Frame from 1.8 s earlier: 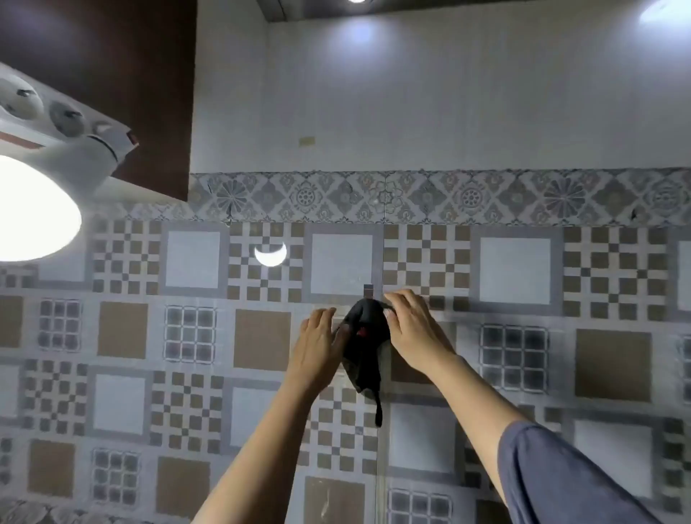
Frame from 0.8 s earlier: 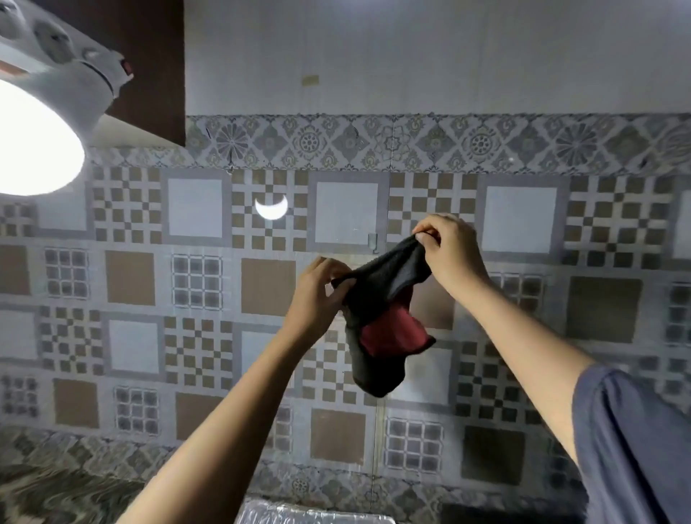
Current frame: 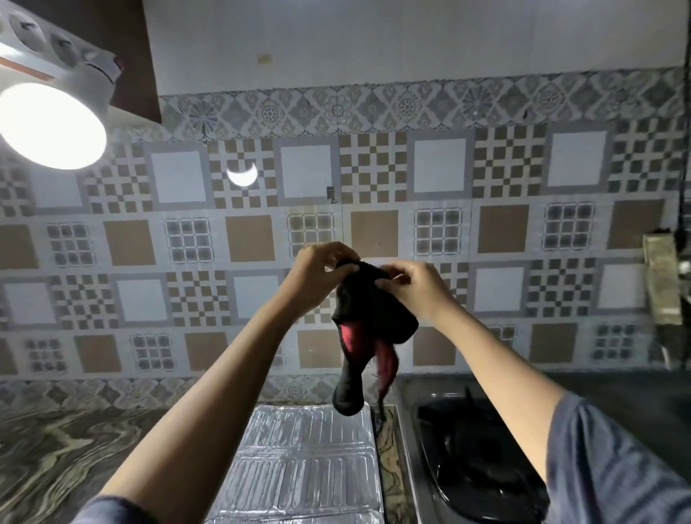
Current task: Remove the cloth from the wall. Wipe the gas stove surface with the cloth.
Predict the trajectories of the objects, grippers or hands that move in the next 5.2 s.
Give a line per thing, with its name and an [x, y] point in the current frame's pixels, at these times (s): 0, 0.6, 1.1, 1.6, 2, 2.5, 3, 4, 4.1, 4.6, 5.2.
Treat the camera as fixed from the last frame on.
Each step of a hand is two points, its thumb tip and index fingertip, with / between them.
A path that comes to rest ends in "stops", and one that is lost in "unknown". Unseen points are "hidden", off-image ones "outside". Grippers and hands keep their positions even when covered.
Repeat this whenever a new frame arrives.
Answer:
black and red cloth: [367, 327] [399, 325] [467, 330] [447, 346] [429, 388] [419, 409] [430, 395] [426, 391] [426, 393] [447, 393] [472, 387]
left hand: [353, 264]/[358, 259] [400, 258]/[406, 251] [424, 303]/[428, 293] [405, 394]/[401, 387] [405, 413]/[397, 403] [412, 436]/[405, 421] [410, 435]/[404, 420] [409, 403]/[399, 386] [409, 400]/[399, 385] [408, 389]/[398, 376] [433, 377]/[422, 376]
right hand: [376, 279]/[369, 275] [395, 304]/[389, 291] [459, 314]/[444, 293] [431, 322]/[424, 305] [417, 369]/[405, 362] [402, 398]/[391, 400] [412, 389]/[400, 383] [400, 375]/[386, 369] [397, 377]/[384, 373] [424, 365]/[426, 370] [454, 369]/[448, 369]

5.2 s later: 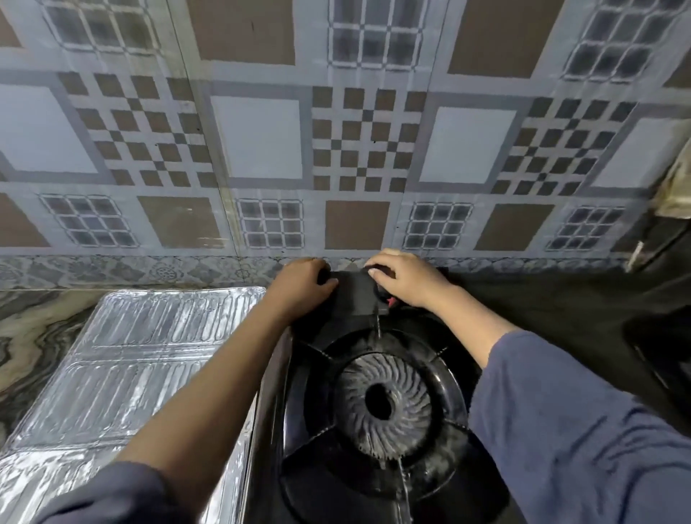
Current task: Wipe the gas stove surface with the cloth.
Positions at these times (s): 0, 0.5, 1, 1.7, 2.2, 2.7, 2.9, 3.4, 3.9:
black and red cloth: [389, 292] [466, 302] [545, 307] [597, 297] [633, 283] [658, 284] [667, 290] [651, 285] [599, 288]
left hand: [336, 278]/[326, 273] [407, 276]/[393, 276] [486, 278]/[471, 275] [527, 275]/[514, 272] [526, 276]/[514, 270] [525, 276]/[514, 270] [525, 277]/[513, 271] [519, 277]/[505, 267] [467, 283]/[448, 270]
right hand: [370, 268]/[363, 264] [447, 270]/[438, 266] [527, 270]/[514, 264] [583, 287]/[564, 258] [621, 268]/[603, 247] [680, 284]/[646, 272] [677, 285]/[653, 269] [640, 275]/[643, 265] [587, 281]/[593, 269]

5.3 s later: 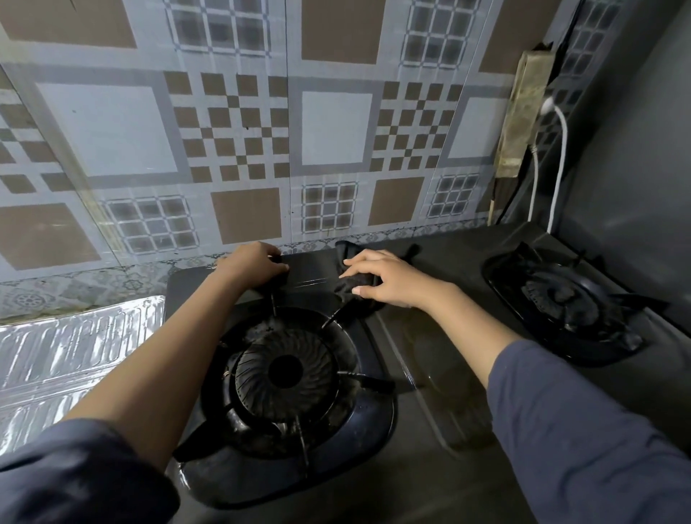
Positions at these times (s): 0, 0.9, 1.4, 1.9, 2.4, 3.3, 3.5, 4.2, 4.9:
black and red cloth: [362, 281] [429, 287] [439, 286] [432, 284] [393, 297] [435, 309] [406, 321] [480, 340] [489, 373]
left hand: [288, 267]/[279, 256] [357, 263]/[347, 254] [359, 272]/[347, 248] [346, 277]/[337, 251] [345, 280]/[336, 257] [374, 286]/[364, 261] [376, 285]/[366, 260] [417, 303]/[406, 286] [412, 336]/[418, 306]
right hand: [353, 287]/[341, 275] [422, 286]/[411, 273] [433, 284]/[442, 253] [427, 279]/[446, 260] [382, 303]/[376, 270] [417, 300]/[438, 282] [389, 320]/[400, 287] [467, 333]/[478, 304] [468, 364]/[488, 335]

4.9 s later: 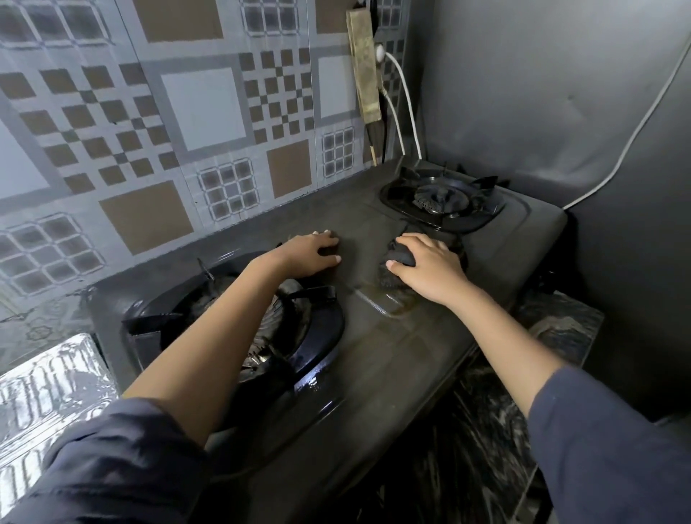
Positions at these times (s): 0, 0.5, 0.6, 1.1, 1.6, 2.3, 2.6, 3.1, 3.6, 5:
black and red cloth: [405, 260] [390, 296] [402, 289] [441, 258] [417, 285] [400, 342] [415, 304] [475, 261] [531, 228] [507, 260]
left hand: [340, 257]/[337, 236] [340, 257]/[338, 237] [343, 254]/[337, 236] [346, 255]/[341, 240] [345, 258]/[343, 243] [345, 257]/[344, 241] [343, 258]/[346, 257] [388, 244]/[378, 243] [402, 232]/[387, 233] [395, 267]/[377, 251]
right hand: [388, 258]/[395, 234] [378, 304]/[359, 272] [395, 299]/[377, 269] [426, 255]/[431, 233] [400, 282]/[404, 256] [385, 348]/[365, 317] [408, 313]/[390, 284] [468, 267]/[450, 245] [527, 236]/[505, 221] [498, 255]/[510, 232]

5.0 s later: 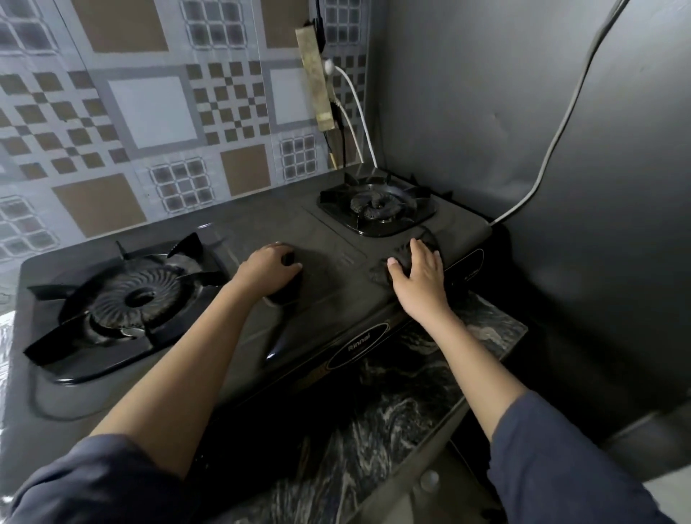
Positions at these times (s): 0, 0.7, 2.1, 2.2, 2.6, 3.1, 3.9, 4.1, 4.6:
black and red cloth: [404, 264] [396, 257] [311, 276] [301, 281] [297, 301] [277, 317] [193, 378] [181, 385] [103, 429]
left hand: [299, 263]/[291, 248] [296, 271]/[284, 260] [245, 389]/[171, 339] [229, 399]/[151, 351] [164, 429]/outside [144, 469]/outside [138, 491]/[17, 521] [140, 490]/[21, 521] [140, 498]/[22, 520]
right hand: [391, 258]/[413, 238] [386, 268]/[371, 259] [303, 280]/[301, 255] [292, 285]/[291, 259] [282, 291]/[265, 271] [259, 300]/[246, 287] [166, 377]/[142, 359] [153, 385]/[125, 370] [57, 435]/[21, 422]

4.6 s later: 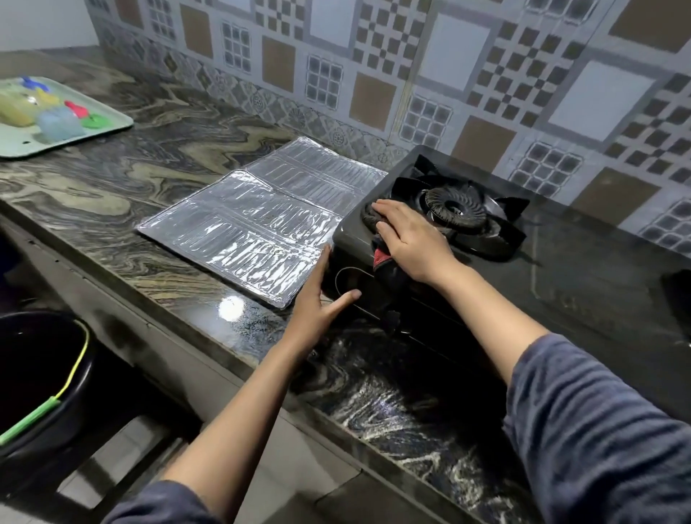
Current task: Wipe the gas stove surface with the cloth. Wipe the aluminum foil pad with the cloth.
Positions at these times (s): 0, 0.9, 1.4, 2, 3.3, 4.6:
black and red cloth: [385, 243] [369, 253] [428, 278] [526, 326] outside [346, 120]
left hand: [360, 292]/[331, 242] [357, 293]/[336, 243] [356, 287]/[335, 221] [386, 252]/[391, 228] [391, 243]/[379, 244] [266, 124]/[264, 119]
right hand: [377, 222]/[371, 204] [368, 266]/[353, 242] [415, 285]/[417, 253] [521, 315]/[522, 297] outside [362, 81]/[360, 94]

